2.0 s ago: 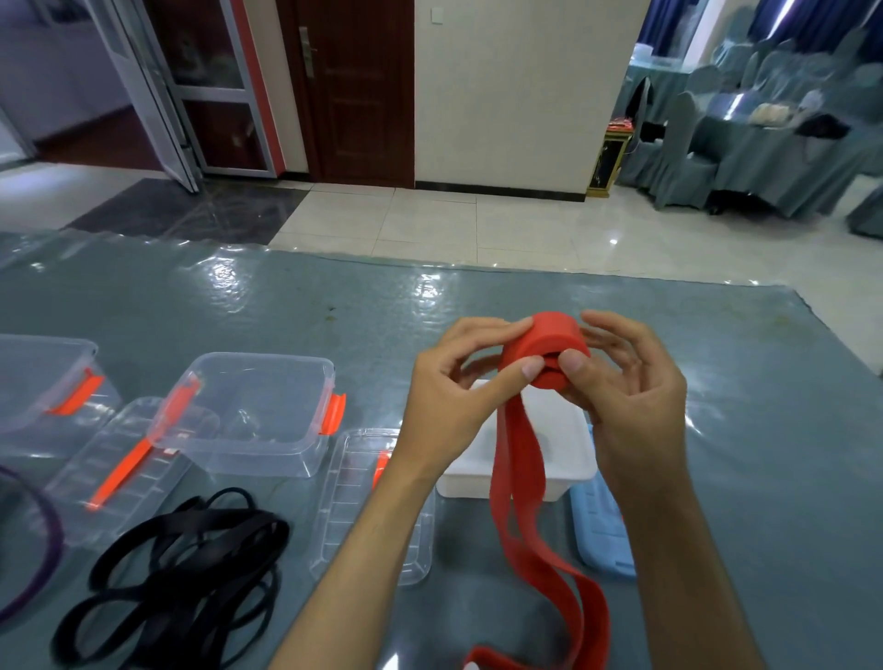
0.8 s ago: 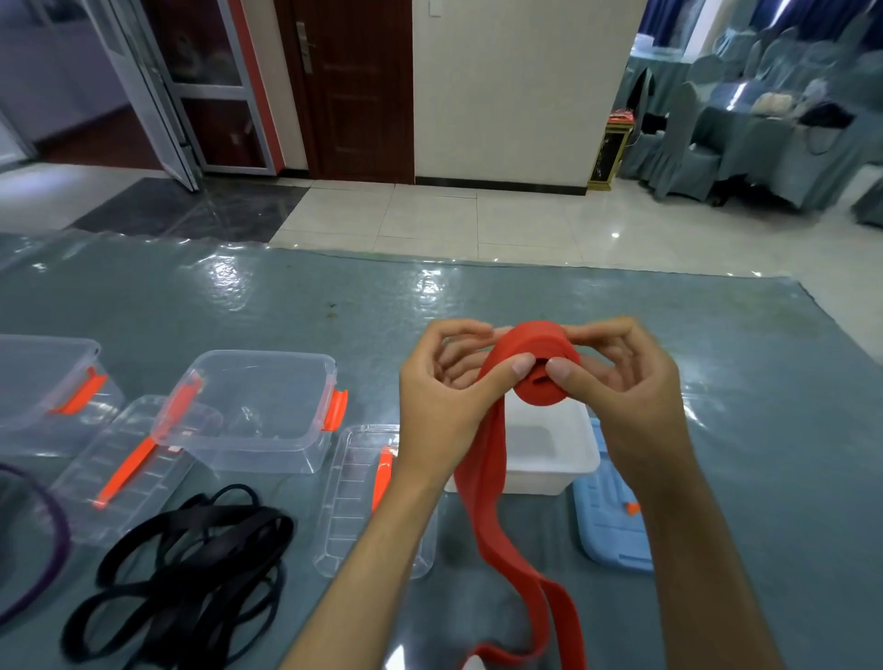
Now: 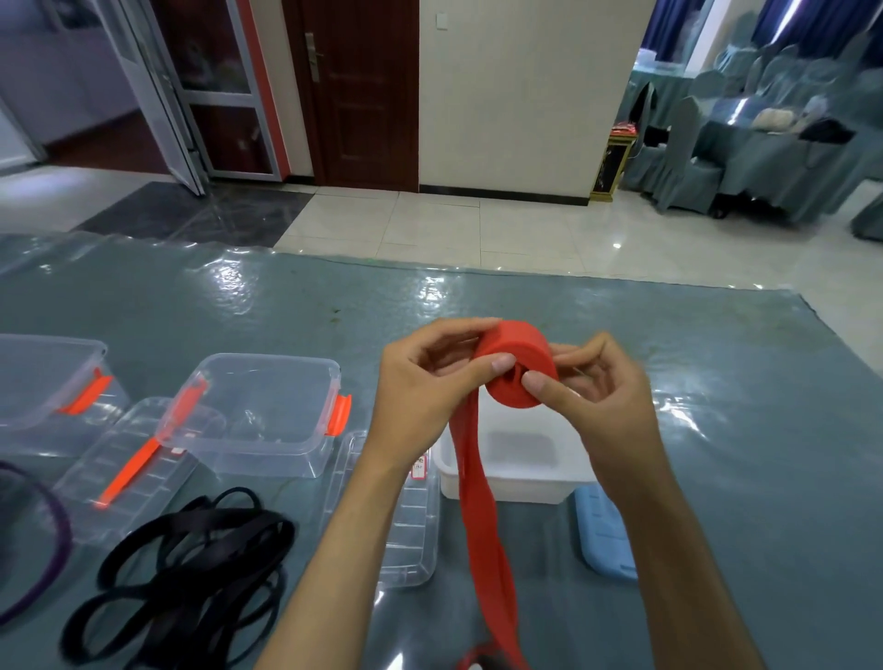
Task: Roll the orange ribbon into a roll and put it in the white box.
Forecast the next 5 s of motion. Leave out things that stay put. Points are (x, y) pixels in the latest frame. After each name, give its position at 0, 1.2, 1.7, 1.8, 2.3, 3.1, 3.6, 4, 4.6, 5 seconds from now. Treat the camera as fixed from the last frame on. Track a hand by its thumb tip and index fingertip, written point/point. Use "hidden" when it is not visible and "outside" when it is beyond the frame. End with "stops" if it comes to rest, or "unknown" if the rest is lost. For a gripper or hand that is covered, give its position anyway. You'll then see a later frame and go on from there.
orange ribbon: (517, 365) (530, 379) (525, 391) (530, 388) (530, 380) (529, 388) (530, 379) (524, 380) (534, 384) (517, 400)
left hand: (504, 359)/(493, 321) (521, 384)/(512, 335) (510, 374)/(513, 342) (518, 373)/(514, 342) (510, 364)/(507, 336) (511, 382)/(507, 348) (500, 371)/(506, 339) (495, 365)/(488, 343) (507, 391)/(502, 343) (500, 401)/(482, 333)
right hand: (531, 377)/(558, 368) (558, 363)/(565, 354) (545, 386)/(572, 380) (546, 386)/(565, 354) (548, 371)/(575, 332) (549, 380)/(568, 349) (562, 378)/(572, 338) (546, 382)/(569, 342) (562, 382)/(580, 361) (540, 386)/(562, 329)

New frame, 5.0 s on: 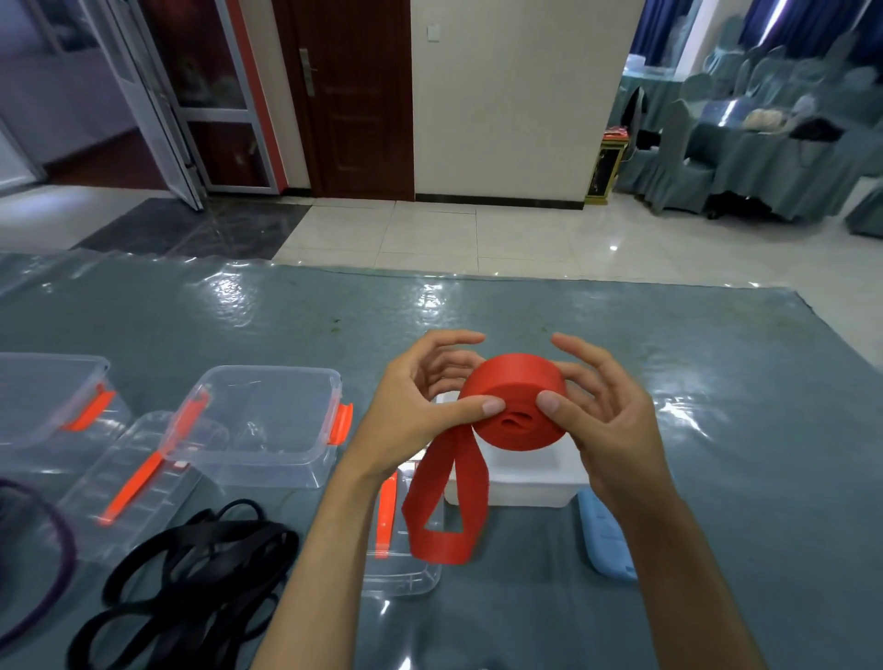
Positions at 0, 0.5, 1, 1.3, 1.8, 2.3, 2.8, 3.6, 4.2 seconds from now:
orange ribbon: (516, 403) (523, 409) (521, 418) (501, 407) (503, 405) (505, 411) (526, 409) (513, 439) (509, 445)
left hand: (499, 405)/(480, 339) (511, 407)/(500, 373) (501, 402)/(492, 372) (482, 403)/(478, 344) (493, 397)/(480, 375) (498, 424)/(481, 384) (509, 424)/(498, 397) (502, 431)/(485, 359) (497, 436)/(484, 370)
right hand: (538, 389)/(558, 332) (545, 393)/(541, 361) (532, 418)/(536, 365) (520, 417)/(546, 387) (521, 417)/(535, 339) (520, 421)/(528, 368) (535, 417)/(552, 363) (518, 432)/(533, 368) (524, 410)/(514, 381)

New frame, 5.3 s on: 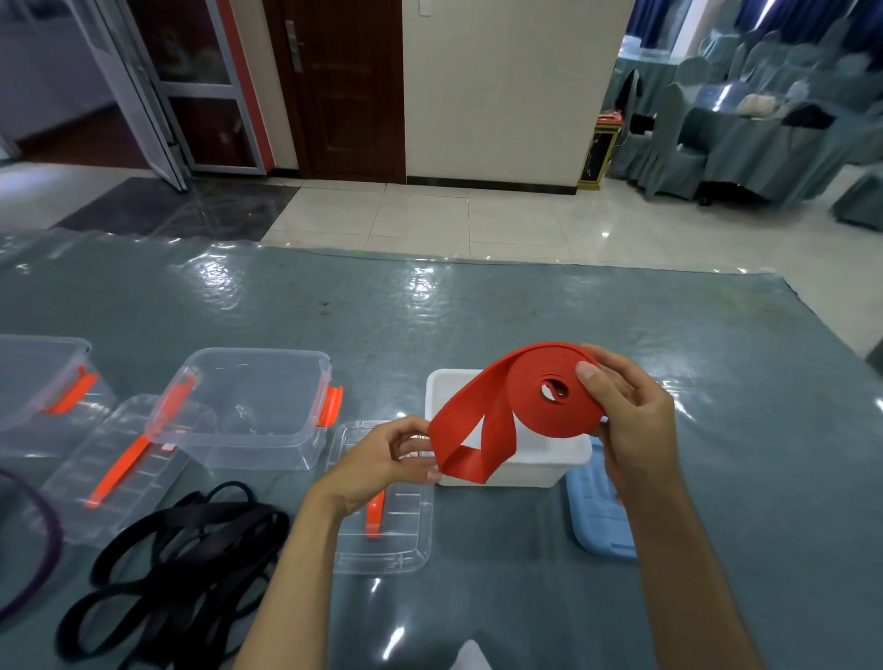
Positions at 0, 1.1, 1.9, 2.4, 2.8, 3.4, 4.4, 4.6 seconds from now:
orange ribbon: (546, 395) (514, 425) (499, 435) (502, 429) (506, 443) (512, 468) (523, 489) (511, 475)
left hand: (443, 479)/(444, 442) (463, 422)/(454, 354) (488, 436)/(483, 382) (485, 416)/(487, 386) (483, 420)/(476, 392) (478, 452)/(473, 418) (482, 467)/(462, 448) (470, 466)/(446, 474)
right hand: (580, 364)/(584, 347) (530, 405)/(529, 372) (518, 437)/(513, 385) (528, 431)/(530, 386) (524, 455)/(536, 385) (524, 478)/(538, 415) (544, 501)/(548, 437) (536, 483)/(545, 425)

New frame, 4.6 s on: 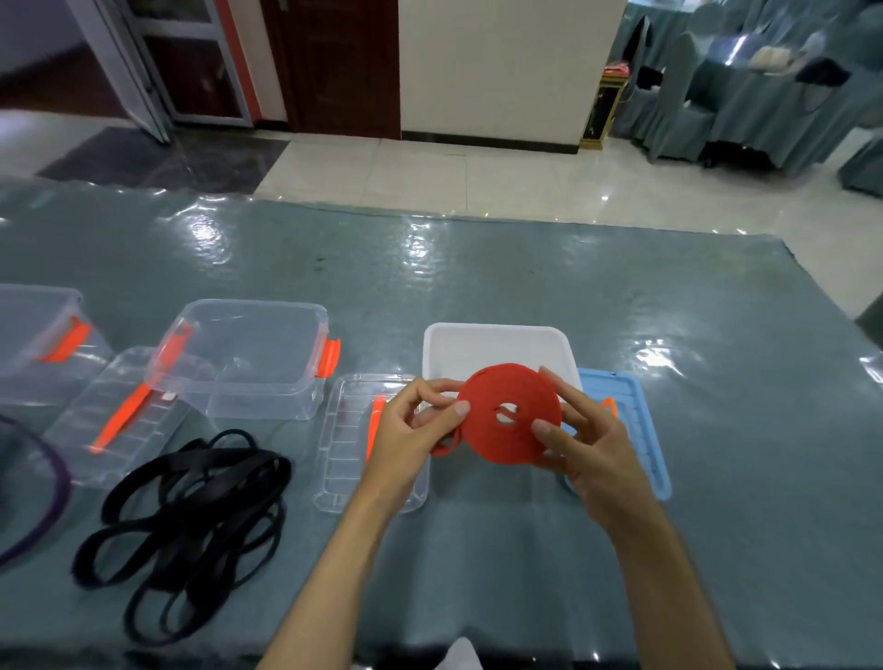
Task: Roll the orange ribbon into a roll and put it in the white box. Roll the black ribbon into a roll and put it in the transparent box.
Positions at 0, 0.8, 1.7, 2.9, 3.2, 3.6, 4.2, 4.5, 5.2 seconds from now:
orange ribbon: (508, 414) (531, 378) (492, 386) stops
black ribbon: (193, 522) (193, 522) (193, 522) (193, 522) (193, 522) (193, 522) (192, 519) (107, 504) (44, 446)
left hand: (469, 407)/(445, 414) (498, 371)/(486, 357) (475, 381)/(468, 377) (373, 463)/(375, 454) (262, 463)/(266, 464) (105, 499)/(131, 479) (92, 489)/(91, 480) (70, 390)/(52, 357) (53, 280)/(36, 240)
right hand: (532, 419)/(542, 369) (543, 386)/(557, 381) (502, 388)/(496, 388) (479, 465)/(477, 450) (379, 488)/(380, 478) (273, 495)/(281, 483) (245, 516)/(249, 485) (251, 486)/(258, 459) (82, 273)/(81, 245)

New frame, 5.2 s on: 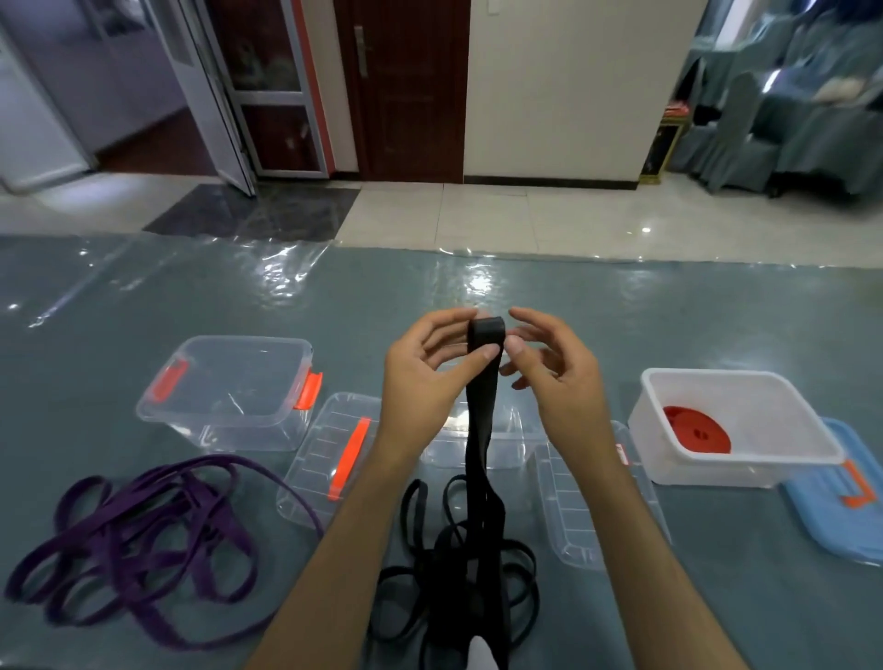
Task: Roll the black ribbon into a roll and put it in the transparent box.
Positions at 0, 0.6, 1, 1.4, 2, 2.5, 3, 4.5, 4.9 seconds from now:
black ribbon: (480, 504) (476, 493) (476, 488) (478, 496) (474, 493) (476, 490) (471, 491) (468, 485) (479, 485)
left hand: (491, 347)/(473, 311) (493, 365)/(489, 329) (504, 375)/(503, 341) (499, 379)/(507, 347) (506, 365)/(497, 343) (499, 364)/(499, 329) (493, 352)/(500, 312) (488, 340)/(489, 307) (510, 351)/(487, 325)
right hand: (513, 339)/(513, 314) (506, 335)/(503, 322) (513, 339)/(517, 315) (523, 351)/(529, 346) (521, 357)/(505, 355) (520, 352)/(506, 359) (510, 350)/(514, 321) (506, 348)/(504, 327) (521, 338)/(522, 317)

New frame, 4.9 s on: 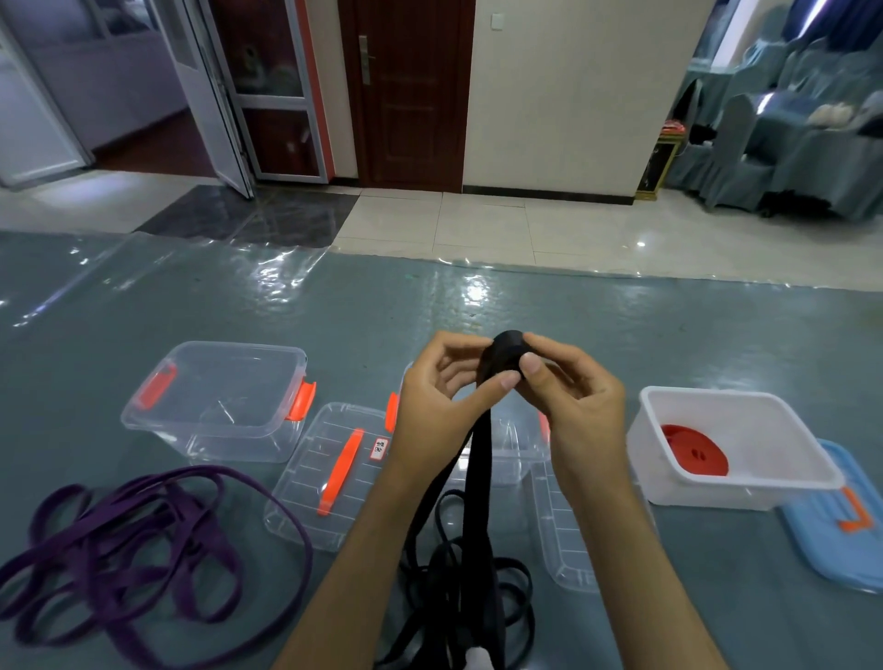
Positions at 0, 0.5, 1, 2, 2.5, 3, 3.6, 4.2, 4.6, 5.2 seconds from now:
black ribbon: (477, 511) (473, 511) (471, 513) (491, 503) (474, 508) (473, 510) (460, 508) (444, 509) (462, 515) (455, 516)
left hand: (513, 372)/(490, 344) (514, 375)/(503, 343) (517, 375)/(498, 346) (496, 354)/(494, 327) (502, 356)/(500, 330) (501, 358)/(487, 335) (493, 359)/(486, 331) (488, 358)/(484, 330) (479, 359)/(477, 339) (478, 356)/(474, 345)
right hand: (525, 359)/(526, 337) (525, 356)/(524, 342) (537, 362)/(535, 338) (531, 350)/(536, 333) (519, 358)/(534, 366) (522, 353)/(538, 345) (518, 354)/(527, 351) (529, 348)/(535, 325) (515, 363)/(524, 336) (511, 363)/(525, 340)

